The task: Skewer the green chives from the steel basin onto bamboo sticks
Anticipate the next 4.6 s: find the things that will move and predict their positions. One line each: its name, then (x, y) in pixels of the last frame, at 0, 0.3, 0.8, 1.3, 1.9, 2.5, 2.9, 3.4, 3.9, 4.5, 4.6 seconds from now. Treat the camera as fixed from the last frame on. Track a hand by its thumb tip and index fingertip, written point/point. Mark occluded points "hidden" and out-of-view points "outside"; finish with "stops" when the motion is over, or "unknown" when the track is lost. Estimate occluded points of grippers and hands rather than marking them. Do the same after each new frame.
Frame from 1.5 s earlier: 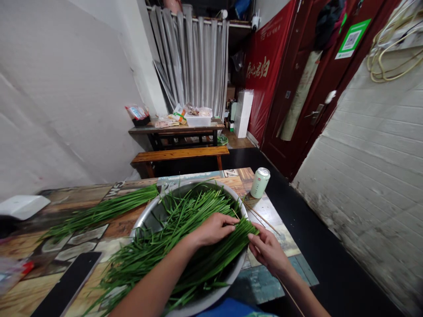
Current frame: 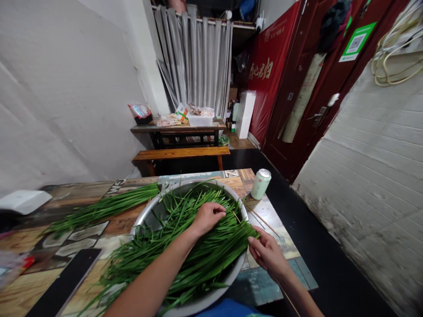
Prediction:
left hand: (225, 213)/(226, 212) (224, 214)/(224, 213) (229, 216)/(228, 213) (229, 213)/(228, 214) (230, 213)/(230, 215) (238, 228)/(242, 226) (223, 218)/(225, 217) (227, 211)/(229, 212) (230, 213)/(232, 211) (235, 229)/(242, 226) (232, 222)/(237, 221)

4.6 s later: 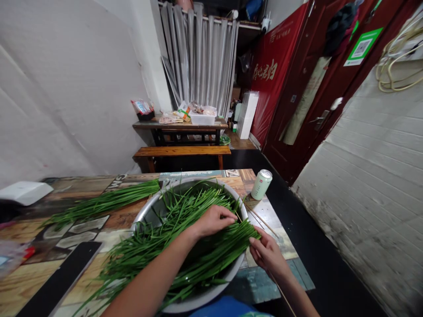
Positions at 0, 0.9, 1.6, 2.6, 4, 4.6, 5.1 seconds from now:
left hand: (233, 221)/(238, 219) (221, 217)/(225, 218) (230, 216)/(234, 212) (228, 216)/(232, 216) (229, 211)/(230, 213) (233, 210)/(233, 218) (233, 211)/(235, 217)

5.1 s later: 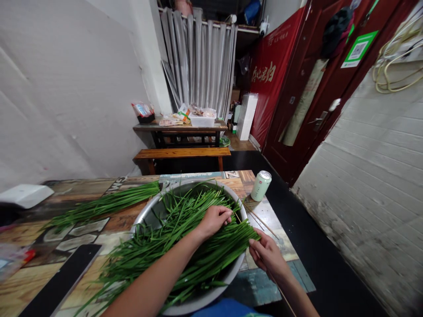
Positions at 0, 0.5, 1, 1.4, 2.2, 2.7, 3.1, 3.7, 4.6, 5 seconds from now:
left hand: (233, 212)/(234, 219) (233, 216)/(236, 220) (227, 219)/(227, 220) (226, 216)/(231, 214) (218, 213)/(217, 214) (219, 213)/(223, 210) (221, 214)/(222, 216) (225, 207)/(229, 209) (231, 216)/(234, 214) (231, 209)/(233, 210)

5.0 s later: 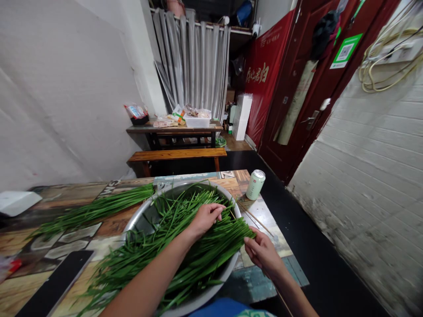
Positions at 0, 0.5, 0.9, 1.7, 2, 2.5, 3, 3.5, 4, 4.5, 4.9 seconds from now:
left hand: (224, 209)/(227, 209) (225, 211)/(229, 211) (225, 211)/(229, 210) (226, 214)/(230, 212) (230, 225)/(236, 223) (215, 218)/(215, 216) (219, 214)/(220, 214) (224, 215)/(226, 210) (225, 213)/(228, 210) (226, 216)/(229, 214) (225, 217)/(229, 216)

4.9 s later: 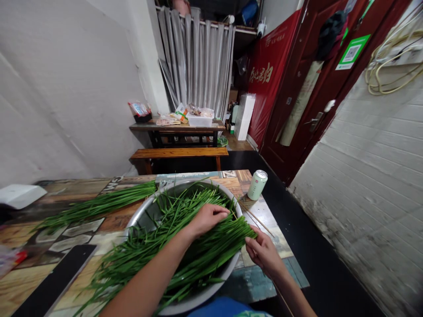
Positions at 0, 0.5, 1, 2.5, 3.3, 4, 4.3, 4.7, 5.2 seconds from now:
left hand: (227, 216)/(231, 215) (217, 218)/(219, 219) (210, 206)/(215, 204) (219, 209)/(221, 202) (226, 213)/(229, 211) (229, 220)/(234, 218) (222, 213)/(225, 211) (224, 215)/(225, 214) (226, 210)/(227, 210)

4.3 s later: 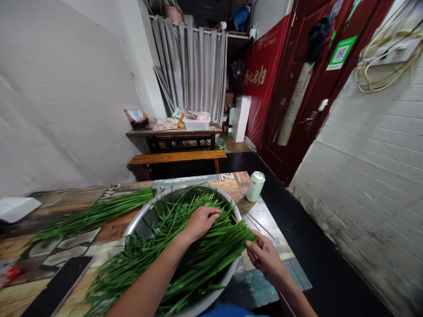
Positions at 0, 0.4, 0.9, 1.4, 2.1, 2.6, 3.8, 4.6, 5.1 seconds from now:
bunch of green chives: (215, 253) (215, 253) (215, 253) (215, 251) (214, 252) (213, 253) (217, 238) (192, 223) (198, 227)
thin bamboo skewer: (271, 278) (271, 278) (271, 278) (271, 278) (271, 279) (271, 280) (259, 218) (223, 187) (225, 192)
left hand: (220, 217)/(224, 215) (223, 219)/(224, 219) (224, 214)/(226, 214) (226, 218)/(229, 217) (226, 218)/(230, 214) (226, 218)/(230, 214) (228, 241)/(238, 226) (199, 183)/(207, 178) (210, 194)/(212, 194)
right hand: (245, 241)/(244, 236) (245, 240)/(244, 237) (245, 240)/(245, 237) (245, 239)/(245, 237) (245, 240)/(244, 237) (244, 239)/(244, 238) (250, 222)/(239, 197) (229, 190)/(222, 194) (229, 194)/(223, 199)

